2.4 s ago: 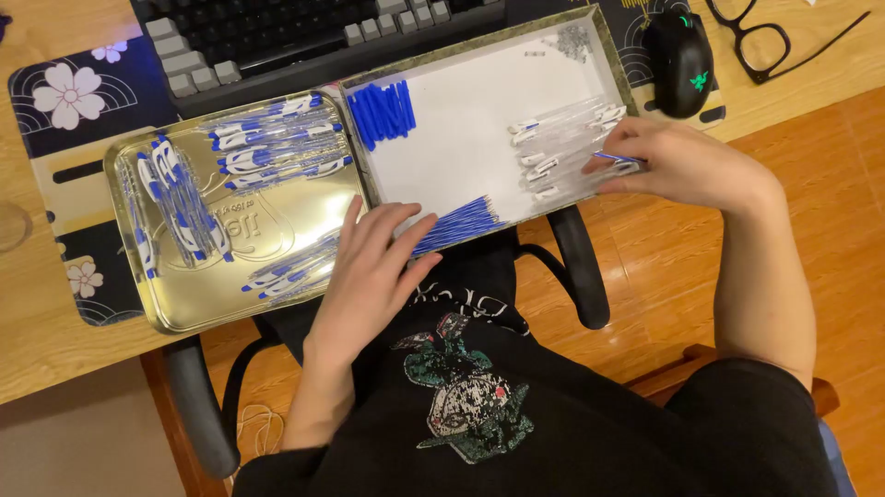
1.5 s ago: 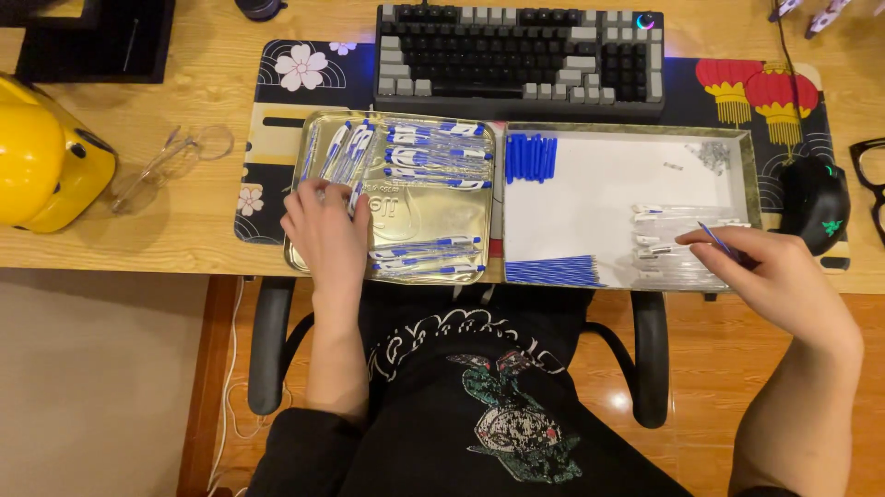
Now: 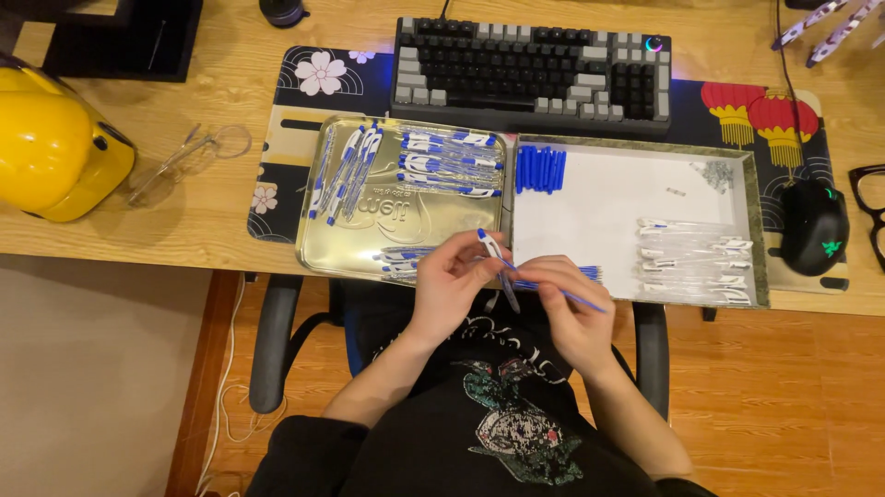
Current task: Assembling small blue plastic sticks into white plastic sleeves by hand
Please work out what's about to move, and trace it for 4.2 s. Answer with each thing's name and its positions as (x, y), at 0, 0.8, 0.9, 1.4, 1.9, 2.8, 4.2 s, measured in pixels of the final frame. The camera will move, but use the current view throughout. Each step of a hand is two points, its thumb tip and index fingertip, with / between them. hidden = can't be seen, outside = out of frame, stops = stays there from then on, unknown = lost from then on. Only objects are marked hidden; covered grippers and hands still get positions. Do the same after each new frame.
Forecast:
thin blue ink refill: (556, 287) (579, 287) (591, 292) (643, 201) (666, 222) (710, 263) (731, 161)
clear pen with white clip: (499, 268) (516, 286) (523, 288) (544, 294) (547, 296) (650, 249) (732, 149)
short blue plastic plunger: hidden (543, 276) (549, 279) (579, 187) (536, 169) hidden hidden
thin blue ink refill: hidden hidden hidden hidden hidden (593, 247) (565, 276)
left hand: (503, 263)/(497, 237) (538, 297)/(524, 275) (540, 298)/(528, 277) (545, 306)/(549, 300) (545, 306)/(549, 298) (577, 259)/(577, 242) (571, 297)/(547, 283)
right hand: (541, 280)/(516, 275) (539, 281)/(534, 266) (546, 279)/(542, 270) (589, 201)/(588, 182) (538, 176)/(527, 161) (641, 259)/(642, 242) (733, 174)/(749, 195)

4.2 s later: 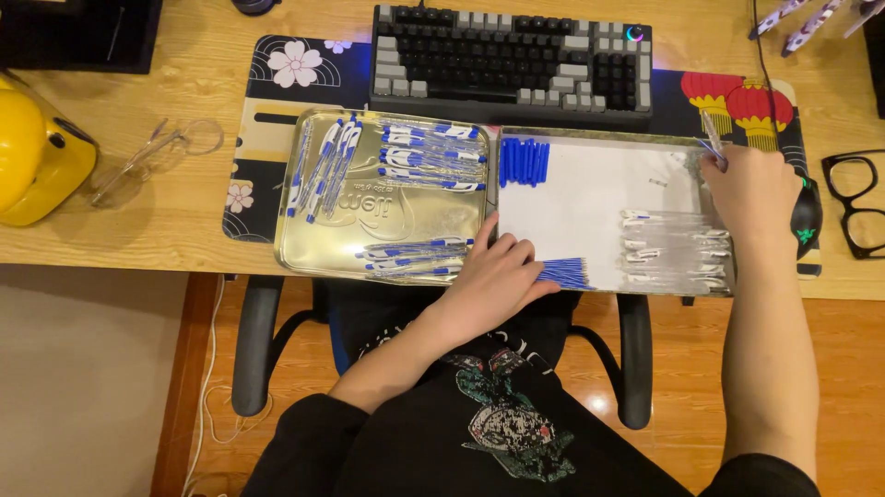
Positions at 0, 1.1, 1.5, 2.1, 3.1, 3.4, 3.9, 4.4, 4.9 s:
thin blue ink refill: (711, 150) (728, 229) (707, 259) (703, 243) (645, 259) (622, 268) (575, 285) (551, 303) (563, 293)
clear pen with white clip: (712, 138) (689, 240) hidden hidden hidden hidden hidden hidden hidden
clear pen with white clip: (342, 167) (342, 167) (342, 167) (347, 163) (537, 255) (531, 259) (484, 247) (482, 247) (490, 265)
left hand: (557, 290)/(532, 276) (548, 296)/(554, 264) (446, 225)/(443, 197) (335, 196)/(318, 178) (491, 266)/(496, 253) (520, 272)/(538, 269) (492, 248)/(518, 230) (490, 257)/(488, 237) (507, 274)/(499, 251)
right hand: (713, 163)/(729, 184) (696, 256)/(698, 248) (686, 283)/(679, 270) (683, 256)/(674, 252) (582, 262)/(590, 212) (524, 266)/(525, 243) (553, 270)/(531, 257) (526, 289)/(506, 269) (539, 281)/(514, 273)

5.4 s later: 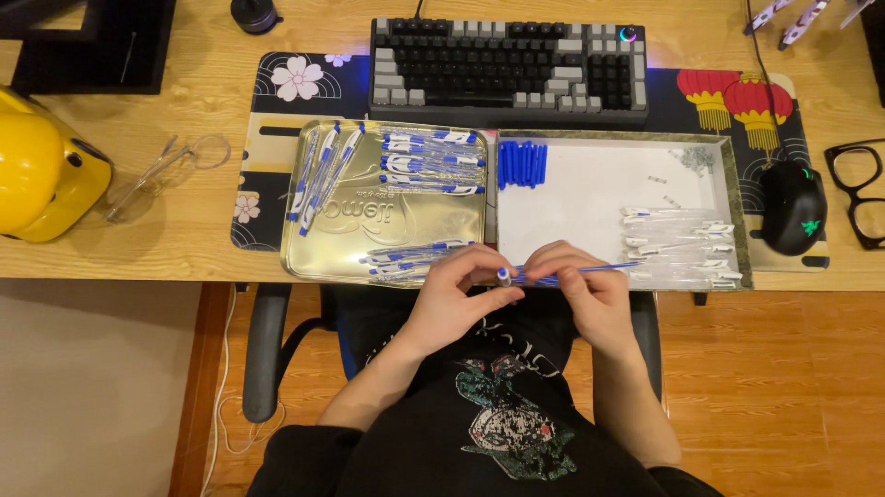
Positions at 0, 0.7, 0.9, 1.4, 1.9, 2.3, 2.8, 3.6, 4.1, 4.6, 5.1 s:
thin blue ink refill: (581, 271) hidden hidden hidden (581, 224) (686, 247) (706, 200) (697, 154) (689, 160) (709, 163) (734, 261)
clear pen with white clip: (503, 277) (520, 280) (520, 272) (521, 271) (512, 262) (635, 227) (678, 168) (697, 136) (691, 145) (693, 138) (702, 257)
short blue plastic plunger: hidden (546, 277) (574, 224) (526, 162) hidden hidden hidden hidden hidden hidden hidden
thin blue ink refill: hidden hidden hidden hidden hidden (575, 221) (550, 221) (557, 261) (557, 260) (558, 258) hidden
left hand: (522, 294)/(514, 269) (527, 294)/(516, 276) (523, 283)/(522, 274) (522, 284)/(524, 269) (515, 260)/(515, 233) (549, 228)/(544, 216) (544, 233)/(542, 231) (551, 268)/(534, 265) (552, 270)/(538, 262) (553, 271)/(541, 261) (538, 272)/(549, 241)
right hand: (560, 268)/(530, 279) (546, 267)/(545, 265) (587, 210)/(589, 215) (528, 167)/(521, 157) (542, 225)/(528, 212) (630, 234)/(630, 223) (654, 177)/(648, 168) (687, 170)/(711, 189) (685, 175)/(704, 181) (717, 172)/(703, 174) (712, 279)/(705, 272)

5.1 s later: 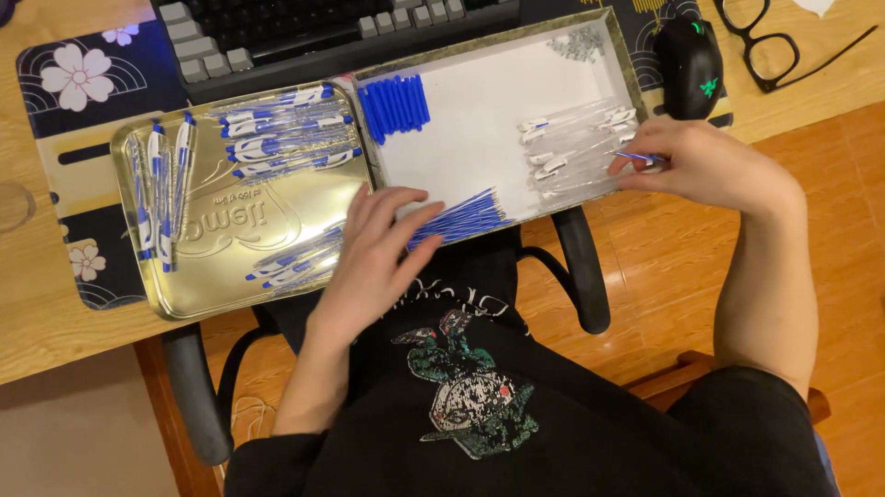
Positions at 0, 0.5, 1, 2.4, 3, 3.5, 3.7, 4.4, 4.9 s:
thin blue ink refill: (642, 157) (673, 139) (563, 175) (421, 284) (461, 252) (471, 251) (515, 245) (367, 104) (376, 110)
clear pen with white clip: (177, 191) (181, 181) (282, 221) (374, 233) (400, 261) (419, 268) (436, 271) (447, 271) (450, 271)
short blue plastic plunger: hidden hidden hidden hidden hidden (434, 258) (456, 261) (387, 112) (393, 118)
left hand: (438, 243)/(440, 204) (205, 208)/(172, 191) (273, 230)/(267, 195) (362, 238)/(349, 215) (407, 281)/(398, 258) (428, 287)/(414, 263) (437, 294)/(428, 270) (438, 292)/(445, 277) (439, 294)/(446, 277)
right hand: (624, 184)/(616, 176) (641, 142)/(633, 141) (527, 177)/(503, 169) (382, 265)/(360, 254) (428, 256)/(407, 272) (423, 262)/(411, 253) (468, 247)/(457, 248) (377, 112)/(365, 103) (381, 124)/(375, 112)

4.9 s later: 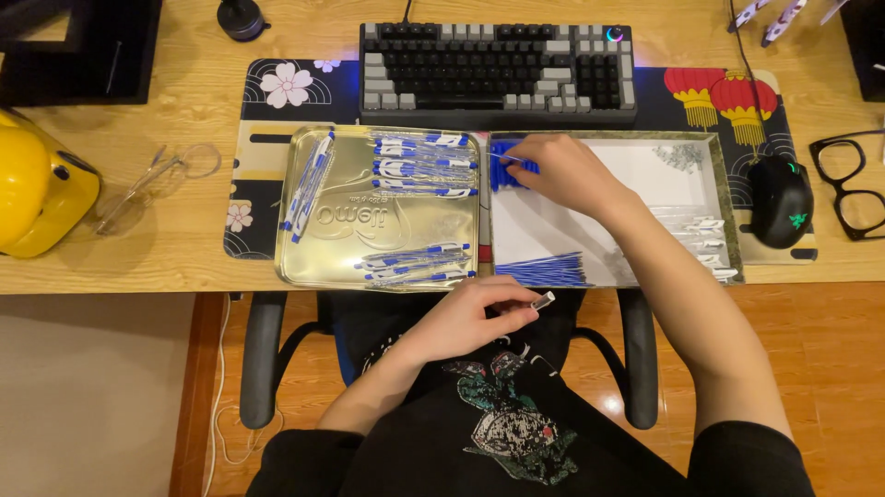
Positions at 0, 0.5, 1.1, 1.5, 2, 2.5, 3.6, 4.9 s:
thin blue ink refill: (509, 159) (535, 169) (640, 226) (745, 199) (719, 160) (705, 139) (717, 233) (701, 210)
clear pen with white clip: (539, 302) (526, 291) (596, 222) (653, 216) (644, 183) (702, 133) (688, 225) hidden
thin blue ink refill: hidden hidden (556, 235) (547, 231) (553, 243) (543, 266) hidden hidden
left hand: (532, 314)/(539, 303) (531, 289)/(540, 273) (557, 250)/(555, 236) (541, 246)/(541, 241) (533, 256)/(536, 251) (541, 286)/(514, 280) (513, 283)/(515, 262) (403, 214)/(397, 199)
right hand: (510, 170)/(506, 161) (517, 190)/(511, 177) (586, 228)/(582, 230) (695, 178)/(697, 188) (623, 181)/(621, 179) (704, 151)/(711, 162) (691, 247)/(696, 251) (695, 218)/(723, 255)

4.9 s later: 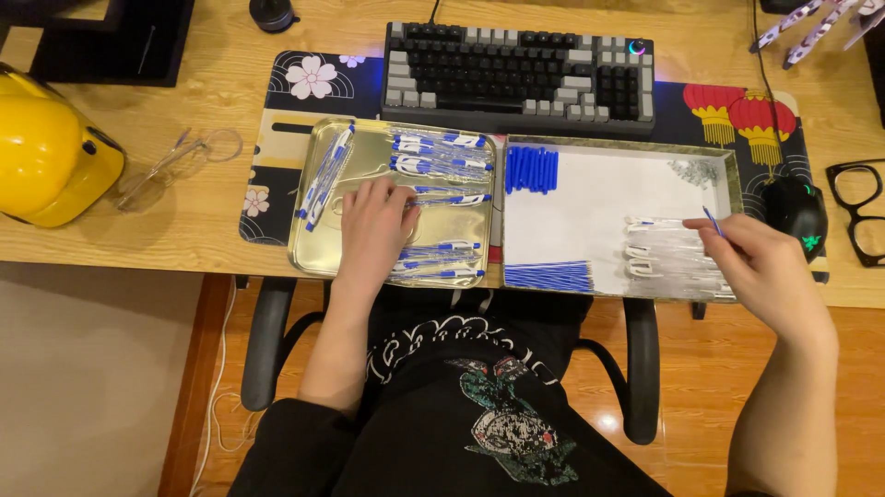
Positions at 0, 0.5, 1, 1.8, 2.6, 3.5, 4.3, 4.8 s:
thin blue ink refill: (715, 224) (710, 235) (619, 250) hidden (546, 266) (539, 298) (577, 283) (618, 328)
clear pen with white clip: (440, 199) (441, 198) (539, 262) (497, 285) (489, 285) (485, 249) (503, 270) (535, 305)
left hand: (417, 210)/(412, 195) (426, 210)/(424, 201) (516, 273)/(536, 257) (489, 252)/(503, 243) (533, 284)/(529, 278) (482, 238)/(482, 222) (516, 272)/(511, 255) (545, 313)/(549, 295)
right hand: (708, 232)/(735, 270) (689, 241)/(665, 238) (579, 237)/(555, 238) (520, 258)/(515, 234) (539, 251)/(515, 256) (511, 279)/(503, 265) (564, 274)/(537, 272) (555, 302)/(553, 290)

